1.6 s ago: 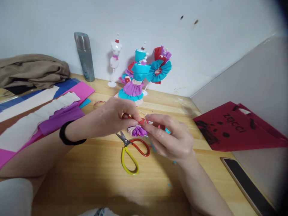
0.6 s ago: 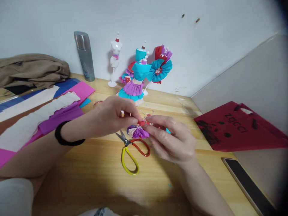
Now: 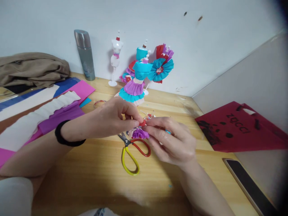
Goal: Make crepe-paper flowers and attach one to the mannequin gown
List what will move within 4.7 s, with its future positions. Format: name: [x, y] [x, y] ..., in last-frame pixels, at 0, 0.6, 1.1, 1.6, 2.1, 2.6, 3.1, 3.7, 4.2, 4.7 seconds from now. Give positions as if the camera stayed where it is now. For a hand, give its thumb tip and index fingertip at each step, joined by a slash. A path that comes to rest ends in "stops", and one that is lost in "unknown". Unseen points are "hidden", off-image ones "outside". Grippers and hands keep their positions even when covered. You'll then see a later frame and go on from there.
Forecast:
small purple and red crepe-paper flower: [140, 130] [143, 129] [139, 123] [137, 117] [135, 114] [133, 117] [131, 120] [130, 117] [132, 117] [133, 117]
left hand: [135, 122]/[137, 131] [132, 125]/[140, 134] [139, 125]/[137, 127] [140, 122]/[137, 125] [140, 121]/[131, 120] [135, 121]/[133, 123] [130, 124]/[125, 126] [129, 119]/[125, 121] [132, 120]/[126, 122] unknown
right hand: [146, 132]/[142, 133] [149, 131]/[143, 132] [145, 125]/[142, 129] [143, 122]/[136, 112] [137, 122]/[138, 116] [137, 120]/[139, 116] [134, 121]/[134, 122] [133, 120]/[136, 123] [137, 118]/[135, 114] [136, 118]/[137, 120]

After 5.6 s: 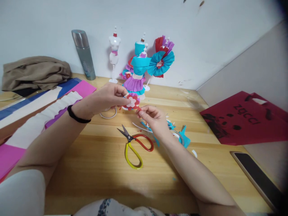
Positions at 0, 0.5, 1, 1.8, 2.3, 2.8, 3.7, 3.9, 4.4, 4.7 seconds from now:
small purple and red crepe-paper flower: [131, 102] [132, 106] [135, 106] [127, 98] [125, 97] [131, 102] [139, 93] [139, 86] [138, 83] [136, 87]
left hand: [132, 103]/[126, 104] [130, 105]/[126, 108] [134, 106]/[128, 109] [125, 98]/[123, 101] [126, 98]/[121, 100] [133, 103]/[128, 103] [129, 81]/[127, 82] [135, 76]/[132, 75] [137, 75]/[134, 80] unknown
right hand: [136, 113]/[138, 113] [135, 113]/[137, 113] [138, 111]/[134, 110] [129, 119]/[128, 121] [132, 123]/[132, 122] [140, 106]/[137, 97] [140, 90]/[142, 91] [140, 83]/[143, 83] [141, 82]/[143, 82] [139, 85]/[140, 84]

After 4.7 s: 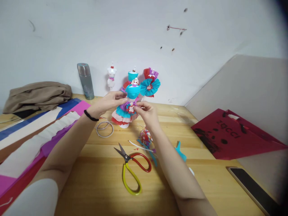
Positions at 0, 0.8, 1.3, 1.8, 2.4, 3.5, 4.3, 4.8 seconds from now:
small purple and red crepe-paper flower: [131, 109] [132, 105] [132, 104] stops
right hand: [133, 107]/[134, 106] [136, 103]/[133, 103] [137, 102]/[134, 101] [138, 102]/[135, 98] [138, 100]/[137, 98] [134, 103]/[136, 106] [133, 105]/[138, 101] [133, 104]/[136, 100]

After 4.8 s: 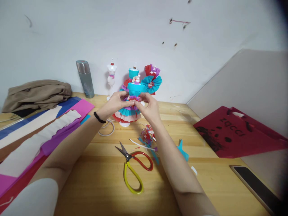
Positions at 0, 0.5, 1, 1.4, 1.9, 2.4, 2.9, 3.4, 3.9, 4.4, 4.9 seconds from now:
right hand: [134, 101]/[137, 97] [133, 101]/[136, 99] [134, 101]/[137, 101] [134, 101]/[137, 101] [133, 102]/[136, 101] [136, 101]/[136, 99] [139, 106]/[140, 108] [141, 109]/[141, 111] [137, 113]/[138, 114] [135, 118]/[136, 120] [139, 114]/[136, 114]

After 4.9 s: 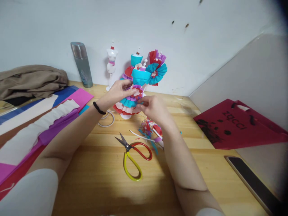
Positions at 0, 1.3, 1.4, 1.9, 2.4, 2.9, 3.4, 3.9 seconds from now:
small purple and red crepe-paper flower: [137, 92] [137, 93] [137, 93] [137, 93] [138, 93] [138, 93] [137, 94] [153, 98]
left hand: [139, 91]/[136, 91] [140, 92]/[137, 90] [140, 92]/[138, 90] [141, 92]/[138, 91] [140, 92]/[139, 82] [141, 95]/[142, 84] [139, 88]/[137, 91] unknown
right hand: [140, 105]/[137, 105] [138, 103]/[141, 109] [142, 100]/[144, 101] [146, 96]/[145, 98] [141, 99]/[142, 98] [137, 96]/[142, 99] [136, 96]/[140, 100] [152, 101]/[153, 102]

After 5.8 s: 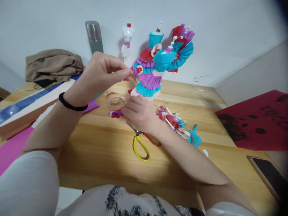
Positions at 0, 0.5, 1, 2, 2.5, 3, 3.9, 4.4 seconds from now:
small purple and red crepe-paper flower: [116, 113] [113, 133] stops
thin white tape roll: [117, 105] [117, 105] [118, 104] [150, 93] [155, 97] [155, 95] [142, 84] [135, 71]
scissors with red and yellow handles: [141, 140] [141, 140] [141, 140] [141, 140] [141, 140] [141, 140] [140, 139] [163, 116]
right hand: [121, 111]/[124, 114] [116, 146]/[123, 143] [128, 125]/[130, 128] [169, 96]/[160, 100] [180, 94]/[168, 101] [179, 90]/[168, 97] [146, 136]/[153, 137] [160, 114]/[165, 112]

